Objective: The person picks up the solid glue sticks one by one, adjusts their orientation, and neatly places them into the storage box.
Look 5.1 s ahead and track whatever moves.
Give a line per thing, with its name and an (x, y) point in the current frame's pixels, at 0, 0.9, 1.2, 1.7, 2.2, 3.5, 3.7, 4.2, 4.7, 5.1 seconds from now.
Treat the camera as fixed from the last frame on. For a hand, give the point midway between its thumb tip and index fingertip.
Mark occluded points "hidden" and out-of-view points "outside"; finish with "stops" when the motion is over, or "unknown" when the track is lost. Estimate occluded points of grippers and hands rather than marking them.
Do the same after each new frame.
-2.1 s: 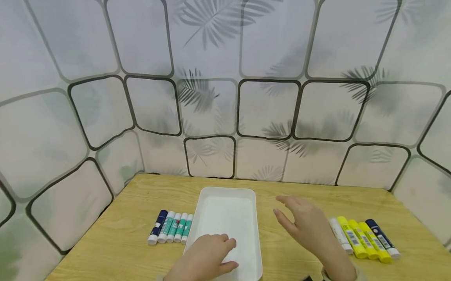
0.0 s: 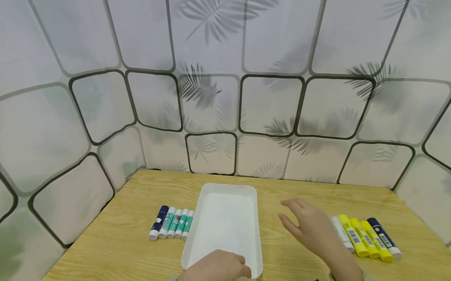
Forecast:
white rectangular storage tray: (225, 225) (235, 224) (238, 224) (243, 224) (246, 225) (252, 227) stops
left hand: outside outside outside outside outside (219, 267) stops
right hand: (280, 209) (281, 211) (280, 212) (282, 213) (283, 216) (286, 231) (285, 233) (287, 237) (287, 239) (287, 242)

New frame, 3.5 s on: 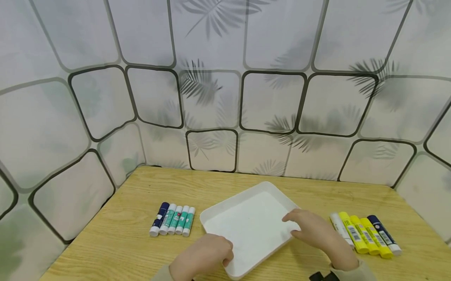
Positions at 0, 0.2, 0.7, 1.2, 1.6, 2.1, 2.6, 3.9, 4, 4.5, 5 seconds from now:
white rectangular storage tray: (253, 225) (254, 226) (255, 227) (255, 227) (255, 227) (254, 227) (254, 226) (250, 215) (251, 215) (254, 216) (255, 216)
left hand: (220, 264) (221, 264) (219, 262) (219, 261) (219, 261) (216, 258) (227, 257) (230, 244) (231, 244) (233, 247) (233, 251)
right hand: (286, 229) (286, 231) (287, 235) (287, 236) (288, 240) (296, 246) (297, 246) (281, 246) (280, 247) (285, 249) (284, 247)

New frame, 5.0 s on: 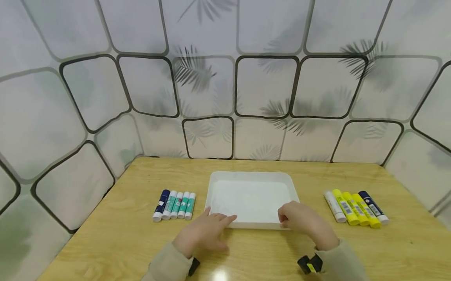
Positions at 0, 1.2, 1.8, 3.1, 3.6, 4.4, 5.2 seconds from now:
white glue stick: (335, 207) (335, 207) (335, 207) hidden (328, 206) (318, 194) (290, 193)
right hand: (281, 225) (318, 188) (326, 193) unknown

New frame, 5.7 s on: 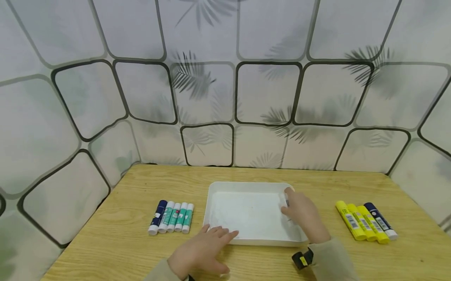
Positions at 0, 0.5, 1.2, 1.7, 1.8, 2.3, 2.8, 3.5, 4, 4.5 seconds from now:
white glue stick: (288, 208) (284, 212) (285, 215) (286, 215) (286, 215) (289, 216) stops
right hand: (284, 200) (283, 204) (283, 208) (283, 208) (284, 208) (287, 208) (288, 204) (287, 208) (285, 209) (286, 205)

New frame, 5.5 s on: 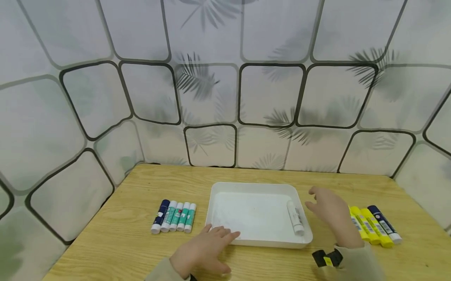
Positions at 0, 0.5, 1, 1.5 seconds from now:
right hand: (307, 200) (324, 200) (337, 201) (346, 206)

